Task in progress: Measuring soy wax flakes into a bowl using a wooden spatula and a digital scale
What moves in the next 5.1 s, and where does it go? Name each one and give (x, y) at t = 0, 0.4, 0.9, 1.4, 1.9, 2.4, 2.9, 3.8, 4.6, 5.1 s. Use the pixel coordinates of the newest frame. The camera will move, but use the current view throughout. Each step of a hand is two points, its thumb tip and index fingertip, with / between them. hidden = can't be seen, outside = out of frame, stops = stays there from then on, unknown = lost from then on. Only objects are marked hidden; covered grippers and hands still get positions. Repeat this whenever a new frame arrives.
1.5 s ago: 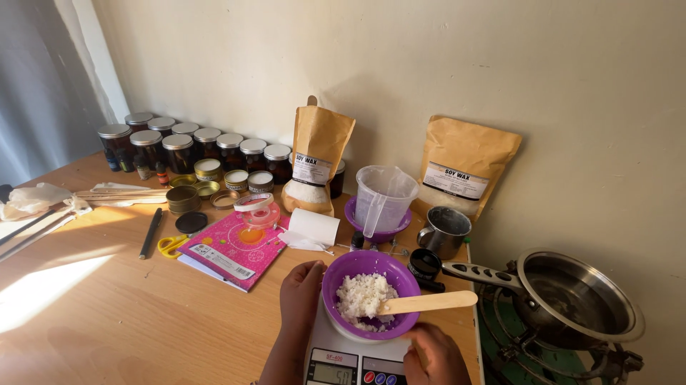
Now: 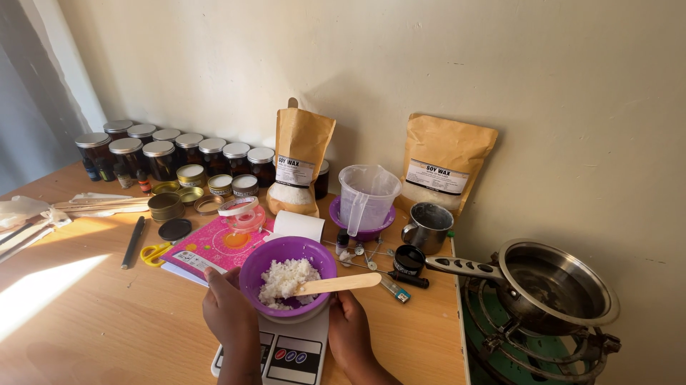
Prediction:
purple bowl of wax flakes: (287, 276) (270, 281) (277, 282) (367, 255) (532, 256) (561, 255) (575, 270) (567, 280) (572, 281) (574, 280)
wooden spatula: (338, 283) (320, 288) (327, 287) (427, 256) (604, 258) (633, 265) (644, 278) (630, 291) (618, 293) (621, 290)
white digital scale: (275, 329) (259, 333) (270, 322) stops
left hand: (205, 272)/(246, 272) (190, 281)/(222, 269) (229, 278)/(226, 264) (319, 257)/(318, 240) (490, 257)/(464, 234) (542, 267)/(503, 237) (552, 286)/(530, 256) (545, 287)/(522, 261) (546, 289)/(522, 263) (547, 290)/(531, 269)
right hand: (332, 300)/(316, 289) (318, 313)/(303, 304) (315, 318)/(306, 281) (391, 288)/(398, 255) (568, 277)/(559, 255) (596, 282)/(587, 260) (611, 296)/(598, 275) (627, 310)/(609, 278) (627, 292)/(611, 281) (630, 285)/(623, 279)

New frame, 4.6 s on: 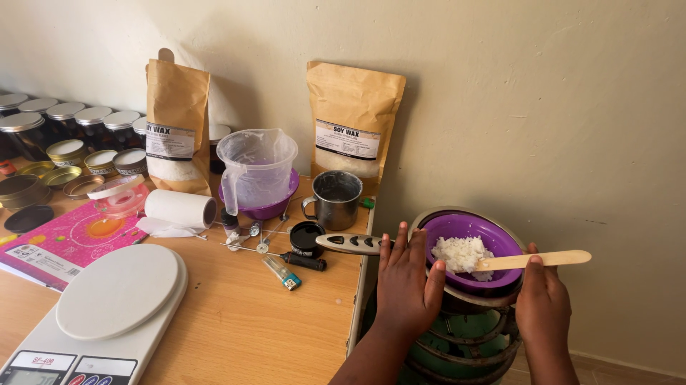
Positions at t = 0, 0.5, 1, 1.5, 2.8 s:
purple bowl of wax flakes: (472, 250) (473, 249) (466, 246) (465, 243) (455, 245)
wooden spatula: (533, 260) (536, 256) (523, 246) stops
left hand: (440, 262)/(426, 233) (439, 263)/(434, 238) (435, 260)/(434, 244) (444, 266)/(443, 257) (439, 263)/(436, 265)
right hand: (539, 259)/(529, 246) (544, 251)/(541, 244) (553, 240)/(538, 225) (548, 231)/(531, 227) (563, 234)/(551, 231)

